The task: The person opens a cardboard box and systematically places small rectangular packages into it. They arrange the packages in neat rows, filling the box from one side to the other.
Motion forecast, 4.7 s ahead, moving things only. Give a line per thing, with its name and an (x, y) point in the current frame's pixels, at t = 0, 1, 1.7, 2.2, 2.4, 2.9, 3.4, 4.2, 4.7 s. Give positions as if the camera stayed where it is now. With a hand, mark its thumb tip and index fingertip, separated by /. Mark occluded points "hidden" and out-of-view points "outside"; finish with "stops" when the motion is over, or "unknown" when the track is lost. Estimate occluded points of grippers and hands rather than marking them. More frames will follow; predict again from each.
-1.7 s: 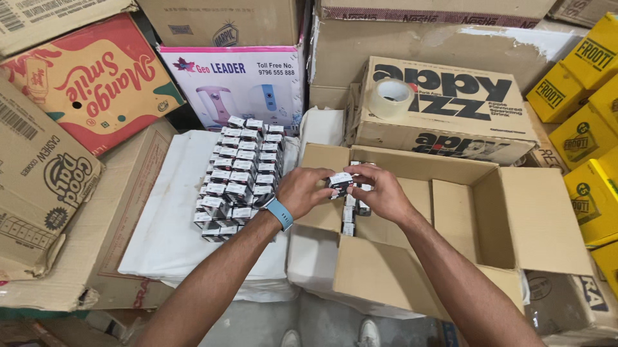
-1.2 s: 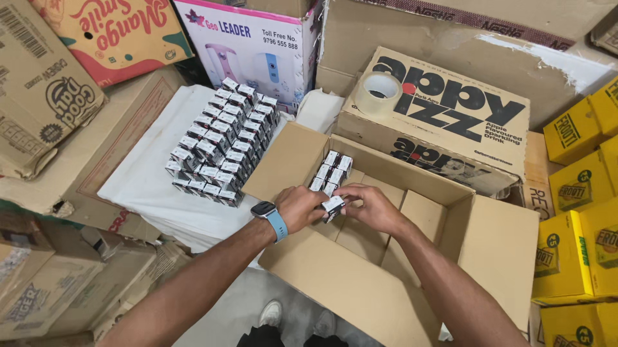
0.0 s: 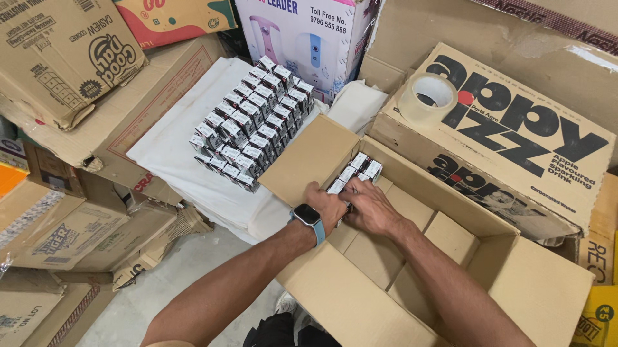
small black-and-white package: (231, 128) hidden (229, 129) (227, 125) (227, 127) (255, 139) (320, 194) (334, 221) hidden
left hand: (331, 212)/(332, 217) (229, 141)/(234, 132) (219, 132)/(225, 119) (217, 129)/(223, 117) (220, 131)/(225, 119) (245, 143)/(247, 127) (317, 203)/(310, 188) (329, 230)/(329, 215) (327, 232)/(317, 228)
right hand: (350, 218)/(344, 207) (270, 147)/(269, 119) (226, 139)/(231, 119) (227, 137)/(232, 116) (230, 137)/(233, 113) (266, 148)/(268, 122) (332, 200)/(328, 174) (336, 232)/(327, 216) (331, 236)/(325, 229)

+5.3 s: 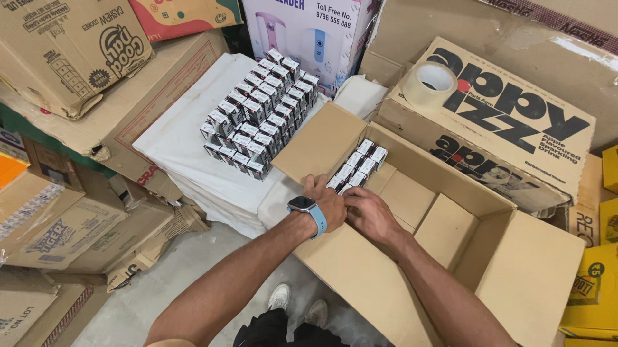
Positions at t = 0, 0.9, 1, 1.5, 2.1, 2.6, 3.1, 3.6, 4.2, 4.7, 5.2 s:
small black-and-white package: (252, 108) (250, 106) (250, 106) (249, 105) (249, 110) (265, 97) (333, 107) (390, 147) (391, 161) stops
left hand: (342, 207)/(332, 208) (255, 117)/(265, 103) (243, 112)/(252, 98) (235, 108)/(242, 95) (241, 113)/(245, 100) (254, 99)/(259, 84) (326, 114)/(326, 96) (386, 158)/(381, 142) (389, 172)/(382, 161) (386, 169)/(381, 165) (372, 152)/(379, 147)
right hand: (347, 215)/(342, 212) (289, 130)/(290, 105) (275, 123)/(276, 97) (253, 115)/(255, 99) (249, 118)/(252, 103) (274, 106)/(272, 87) (345, 113)/(343, 92) (398, 156)/(400, 145) (387, 174)/(396, 157) (387, 174)/(395, 159) (398, 178)/(398, 165)

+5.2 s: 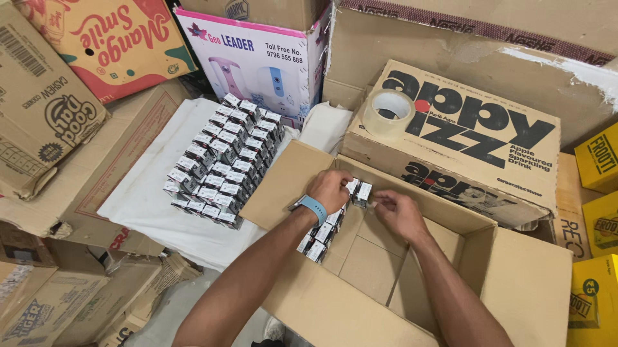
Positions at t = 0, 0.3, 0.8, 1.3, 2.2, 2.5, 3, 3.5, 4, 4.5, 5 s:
small black-and-white package: (220, 147) (220, 147) (220, 147) (220, 147) (216, 144) (219, 138) (281, 152) (353, 184) (360, 206) stops
left hand: (344, 188)/(351, 181) (317, 184)/(333, 161) (233, 168)/(240, 136) (203, 156)/(212, 134) (213, 148)/(217, 138) (214, 144)/(215, 132) (281, 160)/(279, 142) (358, 193)/(354, 176) (362, 213)/(357, 199) (353, 216)/(357, 203) (352, 216)/(355, 202)
right hand: (376, 209)/(374, 194) (337, 195)/(347, 158) (253, 175)/(264, 132) (218, 154)/(224, 132) (216, 152)/(220, 135) (229, 146)/(227, 128) (294, 153)/(291, 137) (364, 185)/(364, 171) (366, 208)/(367, 200) (366, 210)/(364, 200) (365, 218)/(364, 202)

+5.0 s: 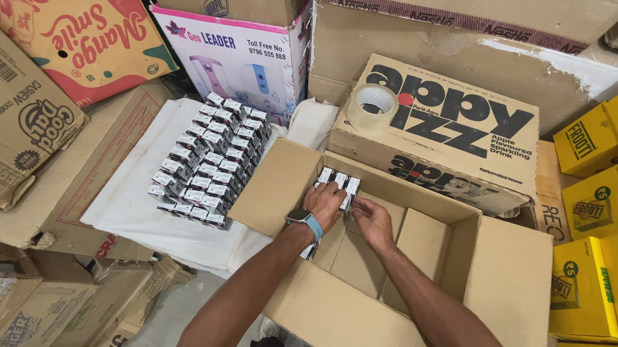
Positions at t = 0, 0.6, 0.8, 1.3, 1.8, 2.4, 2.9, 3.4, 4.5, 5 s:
small black-and-white package: (212, 138) (212, 138) (212, 138) (212, 138) (214, 141) (216, 131) (290, 152) (343, 193) (339, 220) (340, 222)
left hand: (340, 213)/(343, 199) (289, 168)/(303, 152) (256, 153)/(266, 139) (204, 140)/(211, 126) (205, 146)/(210, 132) (202, 135)/(216, 117) (272, 161)/(287, 137) (331, 199)/(344, 181) (328, 228)/(333, 216) (327, 227)/(329, 224)
right hand: (354, 214)/(353, 198) (309, 185)/(314, 160) (278, 174)/(280, 147) (224, 152)/(227, 131) (214, 149)/(221, 133) (218, 141)/(228, 117) (296, 155)/(303, 141) (350, 212)/(354, 176) (338, 236)/(346, 209) (338, 240)/(344, 216)

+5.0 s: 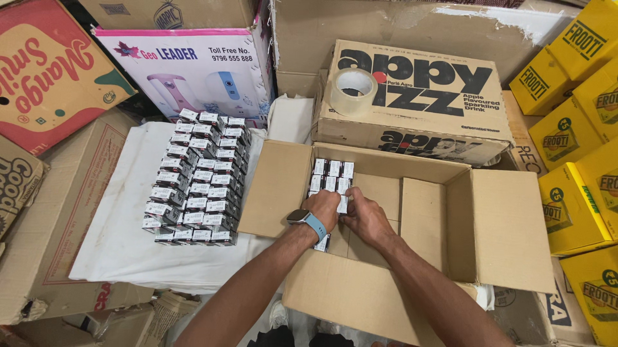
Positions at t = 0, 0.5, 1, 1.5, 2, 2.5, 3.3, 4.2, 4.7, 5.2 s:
small black-and-white package: (200, 144) (200, 144) (200, 144) (200, 144) (202, 146) (210, 136) (321, 164) (341, 212) (338, 221) (339, 224)
left hand: (332, 212)/(333, 208) (324, 189)/(332, 172) (214, 153)/(218, 131) (187, 149)/(190, 130) (197, 149)/(203, 138) (199, 137)/(205, 123) (313, 172)/(316, 157) (335, 221)/(339, 209) (332, 230)/(337, 214) (335, 229)/(333, 221)
right hand: (345, 221)/(346, 197) (333, 189)/(334, 160) (249, 166)/(249, 131) (202, 156)/(202, 130) (202, 151)/(201, 135) (217, 142)/(212, 124) (310, 178)/(312, 148) (344, 227)/(336, 198) (344, 236)/(331, 208) (341, 241)/(336, 201)

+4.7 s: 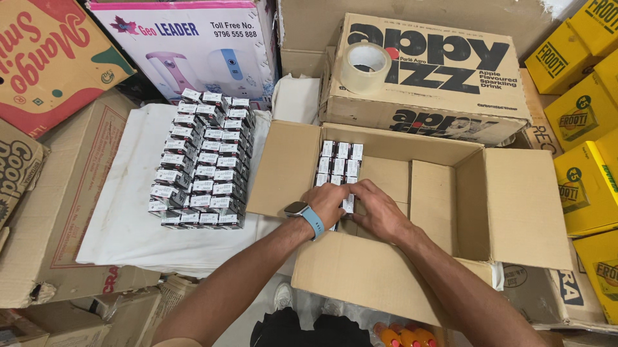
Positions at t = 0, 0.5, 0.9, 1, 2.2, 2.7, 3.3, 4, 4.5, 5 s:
small black-and-white package: (206, 110) (206, 110) (206, 110) (206, 110) (208, 112) (209, 115) (251, 120) (348, 183) (350, 210) (348, 219)
left hand: (341, 212)/(346, 196) (345, 211)/(343, 203) (322, 181)/(327, 172) (303, 173)/(315, 154) (202, 124)/(202, 107) (203, 123)/(210, 104) (240, 125)/(243, 103) (351, 186)/(346, 156) (357, 220)/(350, 188) (349, 229)/(353, 205)
right hand: (354, 217)/(341, 189) (352, 222)/(346, 183) (337, 197)/(333, 161) (325, 185)/(323, 148) (212, 122)/(212, 102) (214, 124)/(212, 106) (261, 130)/(260, 107) (362, 184)/(353, 169) (360, 212)/(350, 206) (355, 230)/(347, 211)

